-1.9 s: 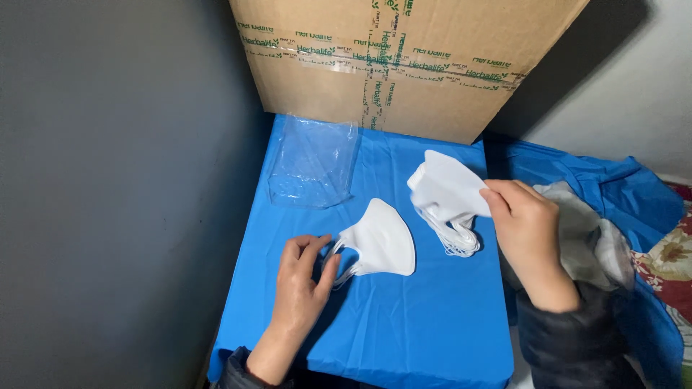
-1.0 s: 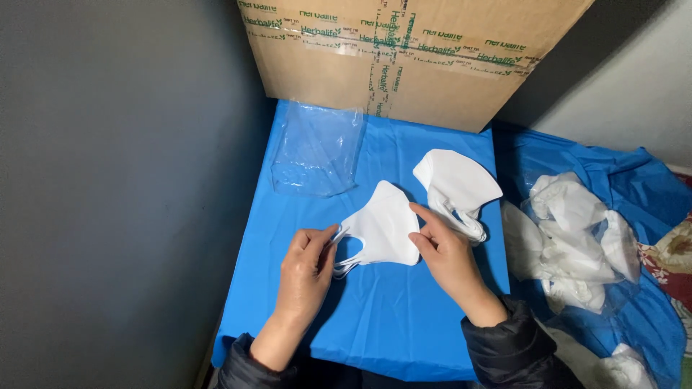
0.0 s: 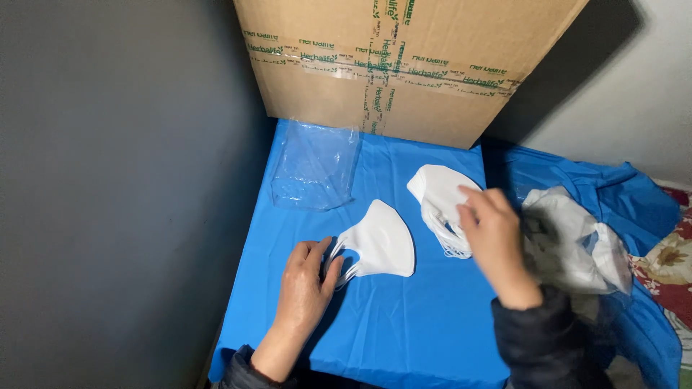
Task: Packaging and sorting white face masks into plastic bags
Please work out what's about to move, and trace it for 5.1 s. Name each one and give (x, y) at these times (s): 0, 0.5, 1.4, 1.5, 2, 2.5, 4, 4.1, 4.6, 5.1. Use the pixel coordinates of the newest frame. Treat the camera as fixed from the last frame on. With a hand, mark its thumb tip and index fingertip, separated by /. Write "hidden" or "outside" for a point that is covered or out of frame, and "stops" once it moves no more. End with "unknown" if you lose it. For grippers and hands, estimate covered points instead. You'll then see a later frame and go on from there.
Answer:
white folded face mask: (446, 192) (446, 192) (446, 184) (426, 201) (385, 226) (382, 236) stops
left hand: (340, 259)/(329, 237) (339, 259)/(330, 237) (336, 255)/(327, 230) (342, 258)/(331, 227) (344, 247)/(342, 223) (336, 250)/(337, 233) (347, 255)/(329, 229) stops
right hand: (461, 208)/(460, 187) (463, 203)/(476, 174) (480, 193)/(484, 190) (461, 213)/(463, 201) (414, 239)/(413, 215) (412, 239)/(408, 216) (465, 195)/(476, 165) (464, 198)/(478, 166) (460, 200)/(474, 172) (473, 193)/(477, 191)

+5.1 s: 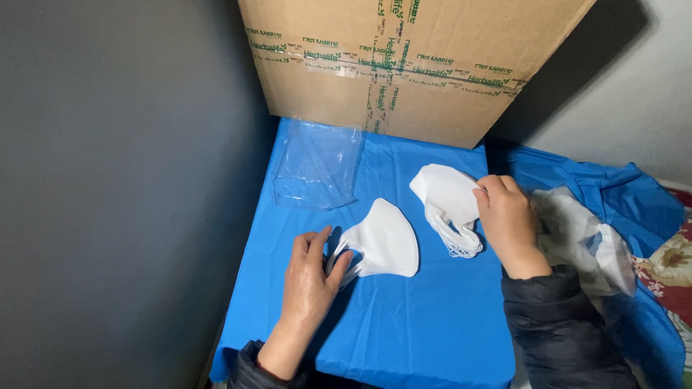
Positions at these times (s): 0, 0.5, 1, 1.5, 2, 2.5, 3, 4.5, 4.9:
white folded face mask: (450, 192) (420, 222) (387, 232) (382, 238) (386, 239) (386, 239) (386, 239) hidden hidden
white folded face mask: hidden (452, 192) (452, 192) (452, 192) (452, 192) (452, 192) (452, 192) (386, 233) (383, 238)
left hand: (350, 255)/(330, 226) (360, 284)/(334, 220) (338, 252)/(339, 229) (340, 261)/(339, 239) (343, 257)/(336, 238) (346, 254)/(333, 231) (346, 254)/(333, 230) (341, 253)/(341, 229) (340, 257)/(342, 236)
right hand: (477, 194)/(481, 191) (461, 230)/(459, 224) (419, 240)/(419, 216) (413, 239)/(405, 227) (419, 244)/(413, 227) (461, 197)/(480, 163) (462, 202)/(476, 173) (414, 241)/(414, 212) (412, 243)/(406, 223)

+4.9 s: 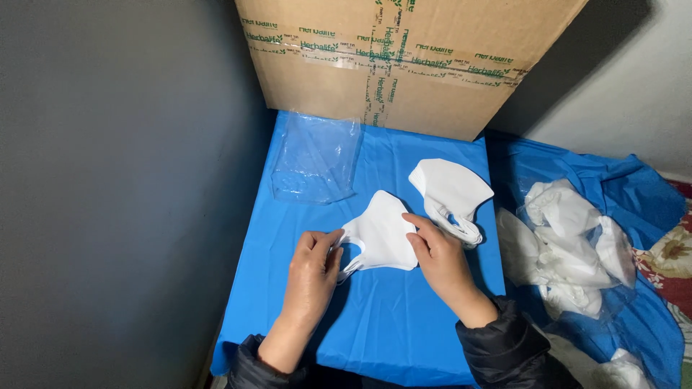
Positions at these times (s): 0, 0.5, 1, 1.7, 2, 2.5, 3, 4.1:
white folded face mask: (452, 187) (452, 187) (452, 187) (452, 187) (452, 187) (452, 187) (449, 186) (386, 228)
left hand: (338, 251)/(341, 229) (335, 250)/(338, 234) (333, 254)/(337, 236) (341, 249)/(333, 226) (348, 243)/(325, 215) (347, 247)/(325, 212) (347, 248)/(330, 216) (336, 245)/(335, 222)
right hand: (411, 237)/(405, 216) (410, 236)/(403, 221) (413, 235)/(402, 220) (419, 229)/(415, 209) (469, 197)/(473, 176) (458, 196)/(476, 162) (481, 179)/(481, 173) (415, 232)/(414, 209)

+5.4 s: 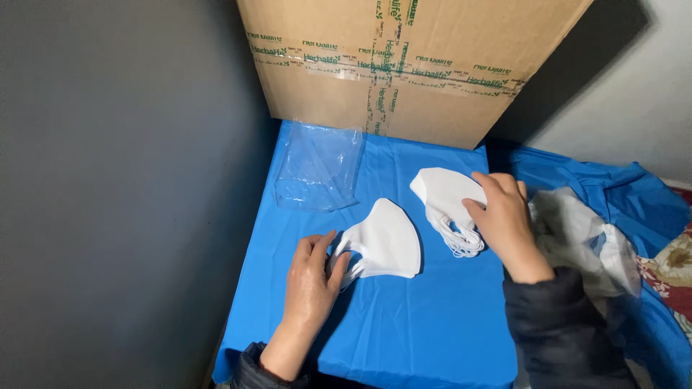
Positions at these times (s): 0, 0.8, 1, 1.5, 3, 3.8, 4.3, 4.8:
white folded face mask: (448, 194) (447, 193) (453, 194) (387, 235) stops
left hand: (346, 255)/(333, 231) (346, 255)/(334, 230) (347, 254)/(337, 230) (349, 264)/(321, 220) (341, 260)/(338, 237) (349, 257)/(329, 229) stops
right hand: (468, 201)/(476, 174) (467, 203)/(476, 181) (487, 188)/(488, 184) (423, 246)/(417, 241) (414, 244)/(406, 224) (472, 196)/(481, 175) (472, 203)/(477, 180) (487, 185)/(487, 183)

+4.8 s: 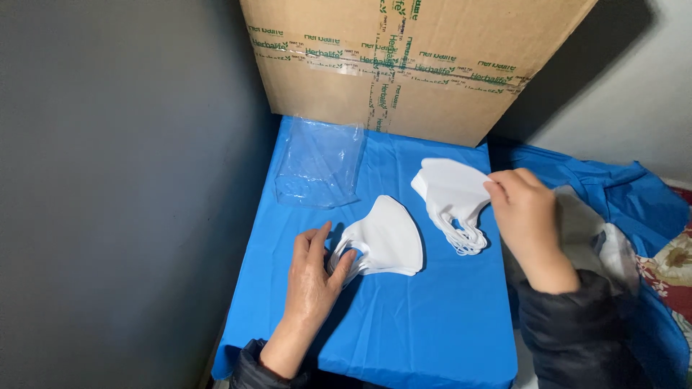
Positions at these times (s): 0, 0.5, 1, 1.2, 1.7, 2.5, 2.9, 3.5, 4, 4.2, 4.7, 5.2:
white folded face mask: (455, 187) (398, 233) (386, 227) (386, 231) (385, 236) (385, 237) (386, 237) (390, 236) (390, 236) (390, 236) (390, 236) hidden
white folded face mask: hidden (453, 193) (453, 193) (453, 193) (453, 193) (453, 193) (453, 193) (453, 193) (453, 193) (449, 192) (453, 191) (390, 228)
left hand: (353, 255)/(329, 222) (361, 283)/(329, 217) (339, 249)/(335, 225) (341, 250)/(339, 229) (345, 258)/(339, 236) (347, 258)/(340, 232) (347, 258)/(340, 234) (354, 255)/(333, 224) (355, 255)/(333, 224) (355, 255)/(333, 224) (355, 260)/(339, 224) (349, 257)/(338, 223)
right hand: (490, 183)/(490, 181) (430, 248)/(428, 244) (419, 236)/(417, 211) (422, 241)/(419, 215) (418, 244)/(409, 222) (416, 247)/(409, 228) (418, 248)/(414, 222) (468, 198)/(478, 168) (467, 204)/(479, 169) (469, 202)/(476, 177) (493, 197)/(495, 188) (422, 233)/(422, 206)

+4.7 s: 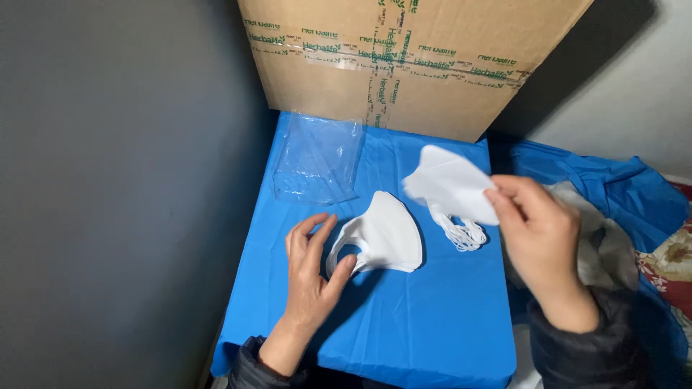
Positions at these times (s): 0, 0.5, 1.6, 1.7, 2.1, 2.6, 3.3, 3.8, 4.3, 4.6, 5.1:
white folded face mask: (452, 186) (388, 224) (388, 232) (388, 232) (388, 232) (388, 232) (388, 232) (388, 232) hidden hidden hidden
white folded face mask: hidden (449, 188) (449, 188) (449, 188) (449, 188) (449, 188) (455, 187) (458, 189) (390, 224) (388, 226) (385, 231)
right hand: (493, 192)/(494, 184) (421, 229)/(421, 202) (435, 221)/(433, 202) (454, 205)/(452, 183) (464, 190)/(479, 158) (463, 195)/(471, 169) (485, 180)/(485, 181) (499, 190)/(499, 184) (423, 232)/(421, 207) (425, 230)/(421, 208) (417, 232)/(406, 217)

